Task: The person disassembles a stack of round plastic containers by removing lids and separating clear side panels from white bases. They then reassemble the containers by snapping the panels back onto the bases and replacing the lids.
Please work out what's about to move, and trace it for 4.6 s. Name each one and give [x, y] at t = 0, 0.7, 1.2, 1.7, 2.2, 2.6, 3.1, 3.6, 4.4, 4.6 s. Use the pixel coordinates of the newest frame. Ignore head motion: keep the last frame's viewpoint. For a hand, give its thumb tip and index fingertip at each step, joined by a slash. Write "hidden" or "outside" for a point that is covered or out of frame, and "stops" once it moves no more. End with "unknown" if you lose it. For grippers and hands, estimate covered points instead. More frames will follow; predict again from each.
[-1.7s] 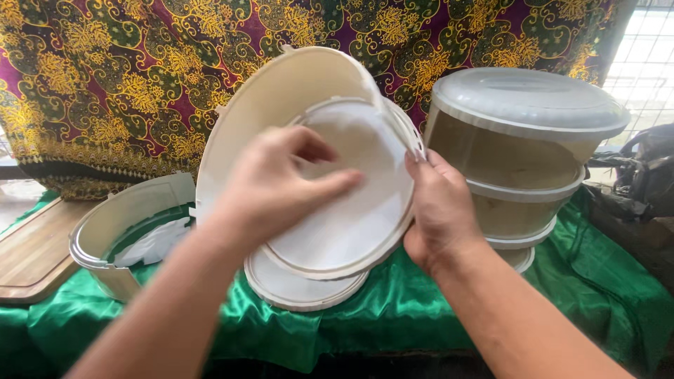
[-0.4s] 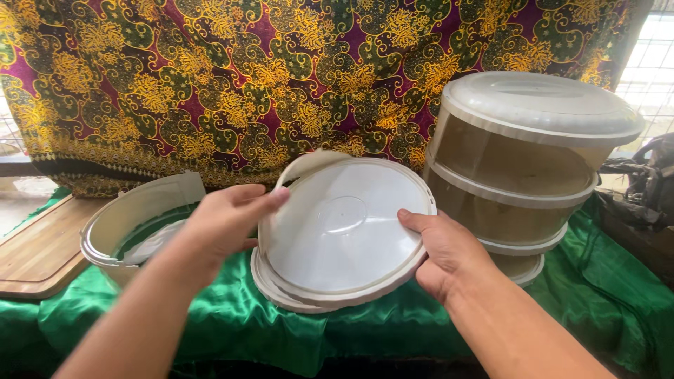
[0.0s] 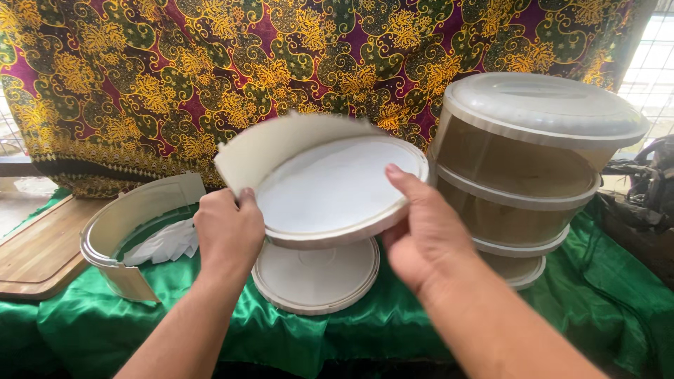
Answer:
curved cream plastic side panel: [295, 135] [310, 83] [271, 88] [216, 136] [238, 155] [300, 179] [284, 178] [272, 172] [86, 180] [108, 185]
round white plastic base: [335, 189] [336, 178] [351, 207] [311, 249] stops
left hand: [248, 188]/[247, 211] [244, 188]/[254, 200] [199, 192]/[214, 200] [143, 230]/[164, 238] [170, 240]/[185, 258] [219, 251]/[233, 251] [218, 183]/[212, 189] [214, 204]/[221, 213] [64, 212]/[68, 220] [73, 214]/[77, 220]
right hand: [389, 174]/[389, 171] [323, 211]/[321, 210] [353, 231]/[354, 226] [337, 254]/[340, 261] [337, 222]/[362, 202] [384, 175]/[383, 185] [379, 173]/[379, 185] [372, 166]/[371, 158] [369, 252]/[367, 249] [369, 251]/[367, 250]

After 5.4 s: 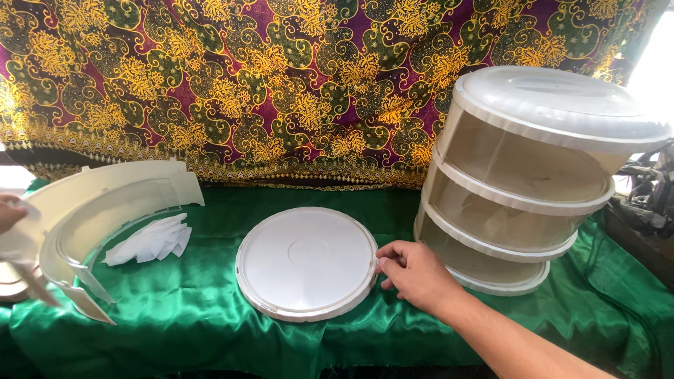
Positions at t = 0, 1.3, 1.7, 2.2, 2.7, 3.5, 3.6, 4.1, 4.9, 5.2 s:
curved cream plastic side panel: [68, 192] [102, 199] stops
white domed lid with handle: [560, 104] [560, 104] [560, 104] [560, 104] [560, 104] [560, 104] [560, 104] [560, 104] [560, 104] [526, 105]
left hand: [46, 210]/[50, 221] [165, 321]/[166, 298] outside [310, 357]/[310, 358] [309, 343]/[308, 346] [367, 177]/[372, 170] [391, 164]/[390, 148] [455, 139]/[452, 110] [468, 154]/[496, 62] [484, 145]/[527, 96]
right hand: [380, 262]/[375, 259] [349, 374]/[347, 371] outside/[362, 375] [378, 341]/[378, 337] [375, 322]/[374, 313] [656, 110]/[631, 127] [658, 109]/[625, 129] [657, 131]/[636, 130] [581, 167]/[609, 148] [577, 153]/[618, 136]

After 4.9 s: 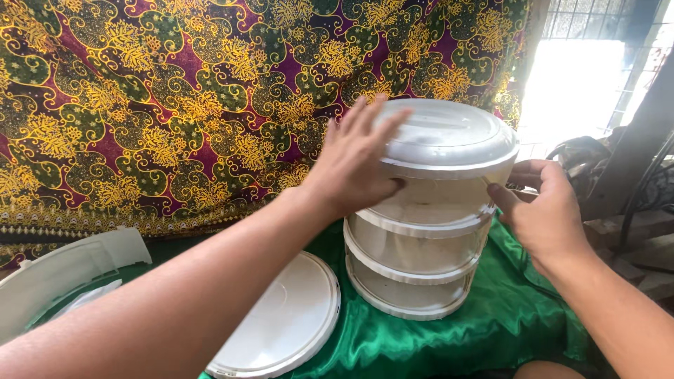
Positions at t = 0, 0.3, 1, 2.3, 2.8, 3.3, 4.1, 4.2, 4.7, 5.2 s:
white domed lid with handle: [440, 135] [437, 139] [419, 130] [413, 127] [432, 85] [452, 42] [435, 94] [430, 99] [406, 120] [417, 129]
curved cream plastic side panel: [437, 193] [437, 193] [437, 193] [437, 193] [428, 135] [430, 127] [432, 134] [434, 138] [415, 162] [423, 182]
left hand: [397, 187]/[405, 107] [408, 178]/[433, 134] [502, 170]/[510, 161] [494, 133]/[491, 113] [335, 75]/[348, 87] [356, 55]/[365, 48] [349, 98]/[344, 104] [337, 85]/[343, 90] [318, 104]/[330, 100] [320, 109]/[337, 111]
right hand: [489, 187]/[508, 168] [484, 174]/[513, 156] [508, 165]/[505, 165] [525, 109]/[504, 117] [530, 95]/[505, 107] [555, 42]/[523, 74] [521, 82]/[503, 92] [523, 82]/[508, 89] [490, 110]/[462, 108] [343, 87]/[357, 75]

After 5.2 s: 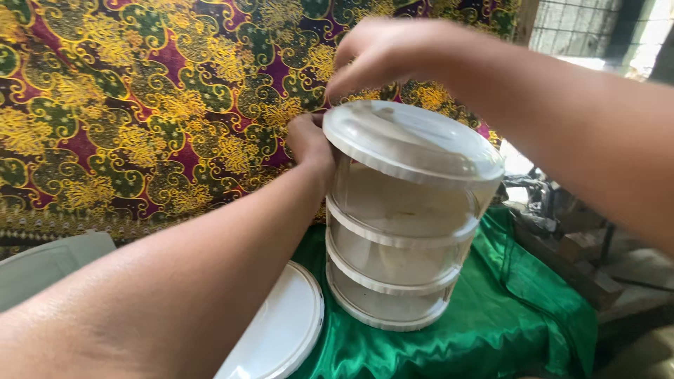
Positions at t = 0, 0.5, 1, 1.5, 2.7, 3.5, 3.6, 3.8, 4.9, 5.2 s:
white domed lid with handle: [413, 140] [410, 167] [408, 169] [411, 160] [419, 164] [423, 157] [419, 151] [414, 151] [433, 190] [439, 178]
curved cream plastic side panel: [416, 192] [394, 209] [392, 209] [402, 219] [509, 175] [508, 171] [507, 166] [403, 210] [384, 180] [389, 163]
left hand: [314, 116]/[332, 119] [329, 138]/[322, 138] [331, 139]/[313, 137] [330, 137]/[329, 117] [373, 100]/[363, 118] [339, 145]/[342, 131] [332, 140]/[328, 139] [327, 133]/[323, 130] [337, 112]/[338, 117] [346, 118]/[339, 116]
right hand: [340, 96]/[354, 83] [318, 138]/[330, 140] [336, 131]/[327, 122] [383, 101]/[402, 112] [384, 95]/[395, 113] [378, 93]/[386, 113] [377, 95]/[385, 113] [376, 99]/[385, 101] [343, 144]/[340, 137] [348, 142]/[345, 135]

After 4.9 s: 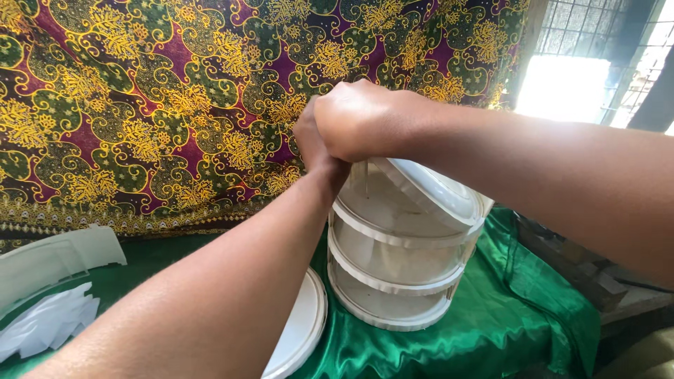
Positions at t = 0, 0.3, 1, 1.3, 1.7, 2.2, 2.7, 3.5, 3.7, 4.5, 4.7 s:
white domed lid with handle: [434, 187] [440, 176] [402, 169] [386, 172] [386, 124] [407, 71] [404, 68] [389, 64] [385, 63] [421, 139] [424, 141]
curved cream plastic side panel: [384, 177] [390, 160] [462, 144] [481, 196] [401, 157] [425, 144] [424, 146] [429, 144] [427, 138] [415, 184] [411, 184]
left hand: [338, 107]/[339, 112] [347, 113]/[340, 111] [318, 128]/[325, 137] [313, 127]/[324, 132] [329, 116]/[327, 125] [331, 105]/[329, 112] [333, 114]/[329, 122] [331, 93]/[328, 106] [332, 101]/[331, 116] [329, 123]/[325, 126] [334, 125]/[327, 132]
right hand: [344, 139]/[341, 132] [350, 137]/[346, 130] [325, 106]/[352, 88] [421, 220]/[349, 120] [436, 139]/[397, 113] [440, 63]/[430, 37] [448, 56]/[425, 31] unknown

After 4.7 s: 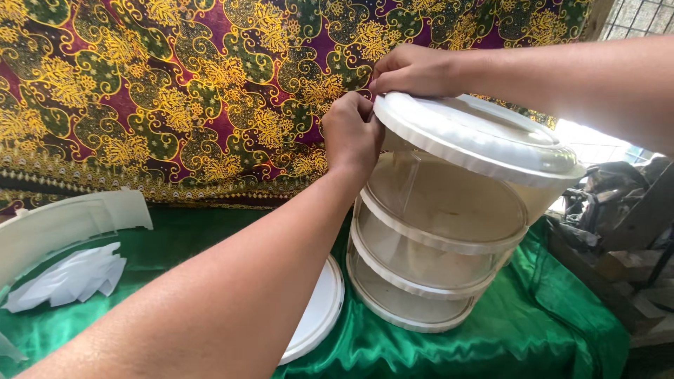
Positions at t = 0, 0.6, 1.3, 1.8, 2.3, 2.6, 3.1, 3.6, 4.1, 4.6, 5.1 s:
white domed lid with handle: [476, 135] [481, 145] [486, 147] [449, 165] [413, 78] [293, 98] [220, 200] [243, 209] [244, 201] [255, 244] [272, 292]
curved cream plastic side panel: [463, 179] [468, 199] [466, 204] [532, 172] [478, 144] stops
left hand: [382, 109]/[373, 116] [376, 125]/[374, 126] [372, 130]/[374, 127] [376, 137]/[366, 133] [267, 70]/[341, 98] [164, 67]/[214, 68] [63, 199]/[124, 180] [99, 240]/[142, 248] [76, 210]/[156, 222] [165, 260]/[182, 262] [195, 315]/[206, 319]
right hand: [376, 89]/[377, 97] [377, 95]/[378, 106] [373, 94]/[379, 102] [362, 73]/[390, 89] [378, 4]/[393, 35] outside/[347, 32] [323, 172]/[305, 177] [339, 204]/[326, 190] [301, 243]/[298, 219] [334, 240]/[319, 246] [325, 296]/[340, 300]

